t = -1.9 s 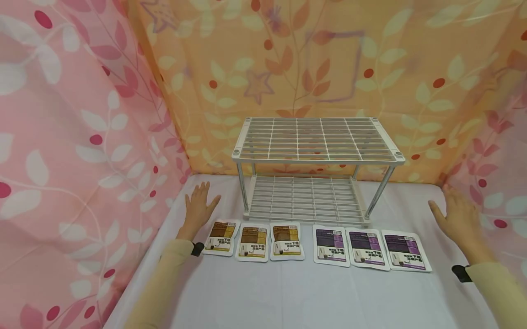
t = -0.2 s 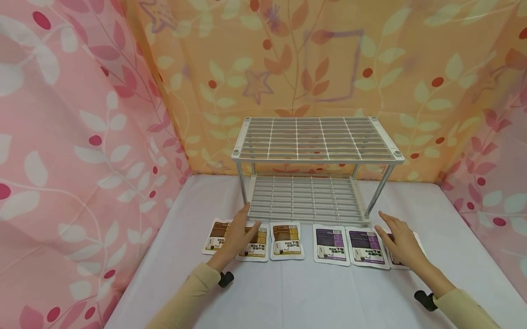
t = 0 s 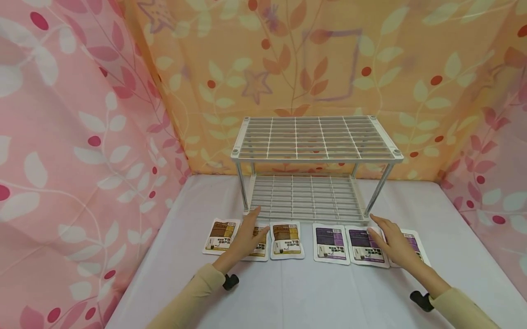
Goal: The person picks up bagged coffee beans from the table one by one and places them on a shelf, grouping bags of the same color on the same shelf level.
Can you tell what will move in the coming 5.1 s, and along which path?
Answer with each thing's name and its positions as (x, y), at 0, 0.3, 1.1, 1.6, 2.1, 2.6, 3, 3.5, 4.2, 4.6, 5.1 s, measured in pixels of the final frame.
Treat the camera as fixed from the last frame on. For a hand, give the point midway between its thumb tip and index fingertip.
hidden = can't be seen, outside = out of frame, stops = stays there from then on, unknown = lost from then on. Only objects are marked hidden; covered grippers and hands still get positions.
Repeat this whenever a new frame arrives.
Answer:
purple and white coffee bag: (331, 244) (331, 244) (331, 244) (331, 243) (329, 242) (327, 237) (325, 234) (317, 227) (305, 218) (295, 212) (286, 203)
left hand: (263, 218) (277, 225) (314, 245) (320, 244) (322, 244) (319, 246) (316, 243) (307, 239) (295, 233) (285, 227) (274, 221)
right hand: (371, 225) (363, 228) (348, 240) (343, 242) (342, 244) (338, 246) (335, 244) (327, 242) (314, 233) (305, 228) (296, 221)

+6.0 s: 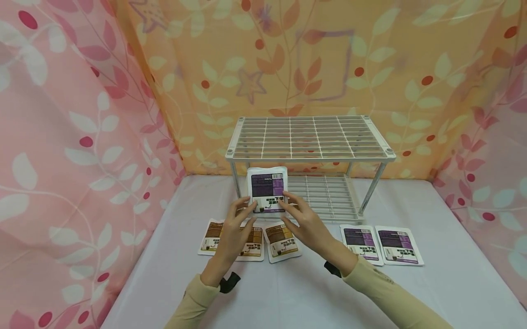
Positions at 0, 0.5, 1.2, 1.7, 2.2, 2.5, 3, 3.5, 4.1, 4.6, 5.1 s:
purple and white coffee bag: (268, 190) (263, 179) (258, 161) (256, 153) (255, 150) (255, 148) stops
left hand: (255, 211) (250, 200) (245, 180) (243, 168) (243, 162) (243, 160) (242, 156) (245, 158) (260, 175) (285, 194) (297, 207)
right hand: (279, 212) (275, 200) (269, 180) (266, 167) (265, 162) (264, 160) (263, 159) (267, 163) (283, 174) (301, 190) (316, 206)

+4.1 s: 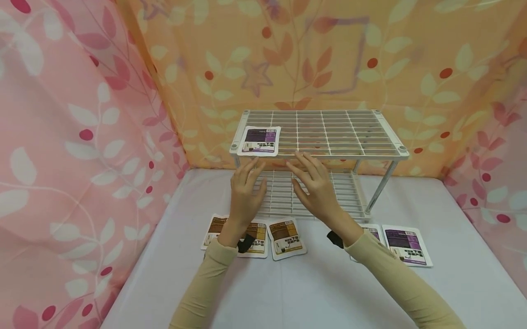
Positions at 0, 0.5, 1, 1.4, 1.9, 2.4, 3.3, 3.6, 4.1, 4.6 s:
purple and white coffee bag: (368, 241) (368, 241) (368, 241) (368, 241) (368, 241) (368, 241) (365, 244) (364, 243) (361, 239) (354, 229)
left hand: (265, 172) (291, 192) (303, 206) (312, 216) (323, 225) (336, 235) (354, 246) (354, 247) (353, 245) (345, 238)
right hand: (290, 172) (308, 189) (323, 205) (335, 213) (349, 222) (363, 230) (376, 241) (373, 243) (370, 245) (364, 237)

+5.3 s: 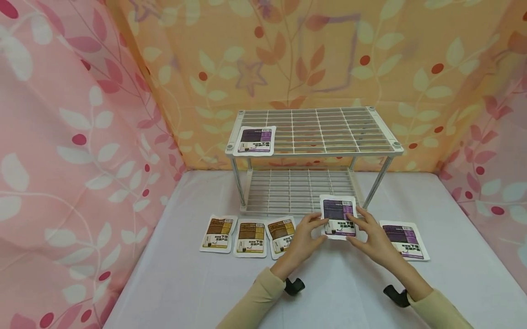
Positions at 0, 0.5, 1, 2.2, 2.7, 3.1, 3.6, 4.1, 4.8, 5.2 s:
purple and white coffee bag: (339, 217) (328, 209) (315, 202) (307, 169) (309, 151) (310, 141) stops
left hand: (328, 228) (316, 225) (302, 215) (295, 191) (298, 171) (300, 159) (302, 152) (302, 150) (307, 154) (314, 162)
right hand: (348, 228) (338, 223) (325, 216) (320, 189) (322, 170) (323, 159) (320, 151) (318, 148) (326, 155) (337, 163)

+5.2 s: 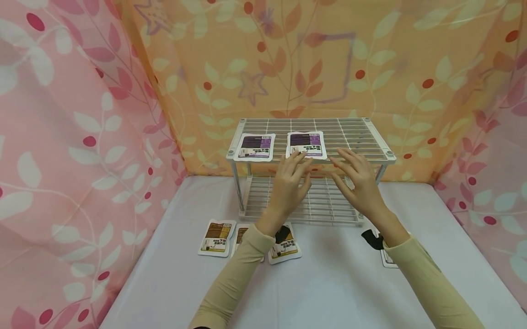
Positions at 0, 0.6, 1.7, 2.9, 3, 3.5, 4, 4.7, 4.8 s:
purple and white coffee bag: (396, 250) (396, 250) (396, 250) (393, 247) (393, 247) (390, 247) (384, 239) (378, 223) (377, 220)
left hand: (310, 167) (323, 187) (354, 221) (382, 250) (383, 251) (388, 256) (381, 249) (373, 236) (372, 234)
right hand: (333, 168) (358, 183) (400, 213) (408, 241) (408, 242) (407, 244) (404, 244) (395, 234) (395, 232)

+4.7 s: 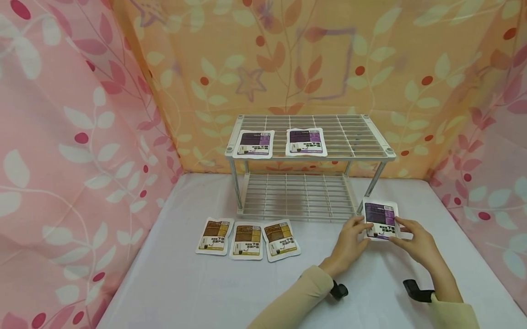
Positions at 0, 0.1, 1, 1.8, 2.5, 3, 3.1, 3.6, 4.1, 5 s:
purple and white coffee bag: (380, 220) (379, 218) (369, 203) (369, 184) (365, 164) (363, 153) (363, 152) (359, 147) stops
left hand: (372, 233) (371, 231) (358, 220) (353, 203) (351, 185) (352, 173) (352, 170) (352, 161) (353, 157) (350, 169)
right hand: (394, 230) (393, 228) (384, 216) (384, 198) (380, 183) (378, 171) (378, 168) (375, 157) (374, 153) (370, 156)

